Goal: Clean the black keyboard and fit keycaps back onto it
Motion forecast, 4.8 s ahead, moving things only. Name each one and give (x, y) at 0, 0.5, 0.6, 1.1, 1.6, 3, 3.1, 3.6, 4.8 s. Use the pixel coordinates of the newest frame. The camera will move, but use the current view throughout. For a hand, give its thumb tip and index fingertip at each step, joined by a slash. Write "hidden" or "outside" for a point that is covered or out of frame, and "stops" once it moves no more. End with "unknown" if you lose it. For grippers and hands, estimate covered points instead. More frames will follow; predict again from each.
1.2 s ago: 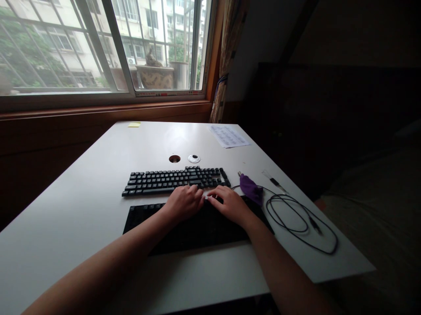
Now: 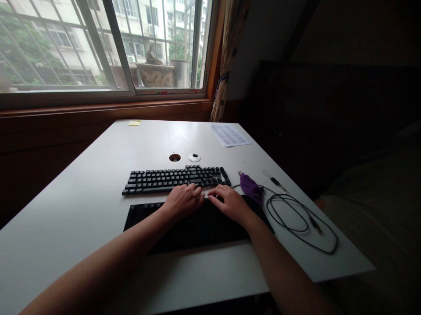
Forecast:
black keycap: hidden hidden hidden hidden hidden (185, 165) (185, 165) (183, 165) (213, 199)
left hand: (203, 195)/(197, 197) (203, 194)/(197, 196) (203, 194)/(197, 196) (203, 194)/(197, 196) (197, 188)/(193, 191) (184, 163)/(184, 163) (185, 163)/(184, 163) (185, 164)/(183, 165) (213, 201)/(214, 199)
right hand: (210, 197)/(209, 197) (211, 196)/(208, 197) (211, 196)/(208, 196) (210, 197)/(208, 197) (212, 196)/(208, 196) (211, 196)/(208, 197) (211, 196)/(208, 196) (212, 194)/(208, 195) (241, 178)/(233, 181)

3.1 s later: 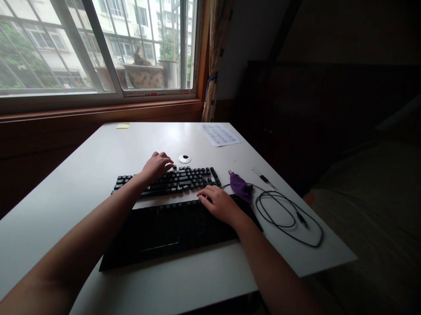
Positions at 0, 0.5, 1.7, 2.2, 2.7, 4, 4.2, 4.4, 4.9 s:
black keycap: (174, 167) (173, 167) (202, 200) hidden hidden hidden hidden hidden hidden
left hand: (174, 165)/(174, 166) (175, 166)/(173, 167) (203, 203)/(203, 200) (203, 202)/(202, 201) (202, 200)/(203, 199) (204, 200)/(203, 201) (203, 200)/(203, 200) (203, 201)/(203, 201) (203, 204)/(203, 201)
right hand: (200, 197)/(198, 198) (201, 196)/(198, 197) (228, 178)/(220, 181) (227, 179)/(220, 182) (226, 179)/(219, 182) (224, 179)/(218, 183) (224, 179)/(218, 183) (224, 179)/(217, 184) (216, 183)/(212, 187)

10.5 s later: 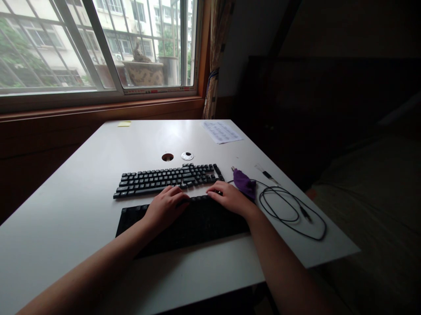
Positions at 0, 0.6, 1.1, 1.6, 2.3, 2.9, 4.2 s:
left hand: (186, 203)/(188, 200) (186, 203)/(188, 201) (179, 178)/(181, 175) (182, 167)/(186, 166) (180, 164)/(182, 164) (182, 164)/(181, 165) (215, 193)/(215, 195)
right hand: (210, 193)/(206, 195) (210, 193)/(206, 194) (211, 190)/(207, 193) (211, 190)/(207, 192) (211, 190)/(207, 192) (223, 176)/(217, 177) (246, 170)/(238, 168)

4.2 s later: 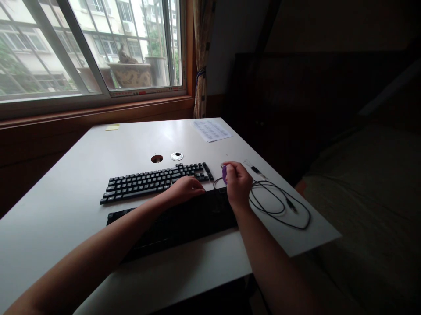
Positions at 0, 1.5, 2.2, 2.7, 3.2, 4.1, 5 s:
left hand: (204, 192)/(204, 194) (201, 198)/(201, 190) (160, 207)/(162, 202) (160, 207)/(161, 203) (159, 206)/(161, 203) (159, 207)/(161, 204) (156, 205)/(158, 203)
right hand: (231, 167)/(224, 165) (220, 169)/(214, 169) (204, 191)/(204, 192) stops

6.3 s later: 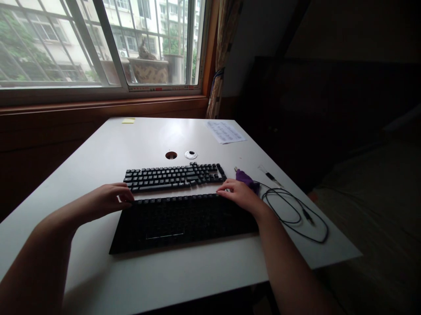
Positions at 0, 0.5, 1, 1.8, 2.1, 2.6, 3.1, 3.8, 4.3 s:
black keycap: (191, 164) (191, 164) (191, 164) (191, 164) (191, 164) (190, 163) (189, 161) (192, 162) (221, 192)
left hand: (132, 205)/(133, 204) (124, 204)/(123, 204) (126, 206)/(124, 204) (127, 205)/(124, 205) (127, 205)/(124, 205) (126, 206)/(125, 205) stops
right hand: (218, 192)/(217, 193) (218, 192)/(217, 194) (218, 193)/(216, 194) (211, 174)/(206, 174) (199, 165)/(194, 162) (194, 166)/(190, 164) (191, 159)/(189, 159) (192, 162)/(192, 157) (224, 193)/(222, 193)

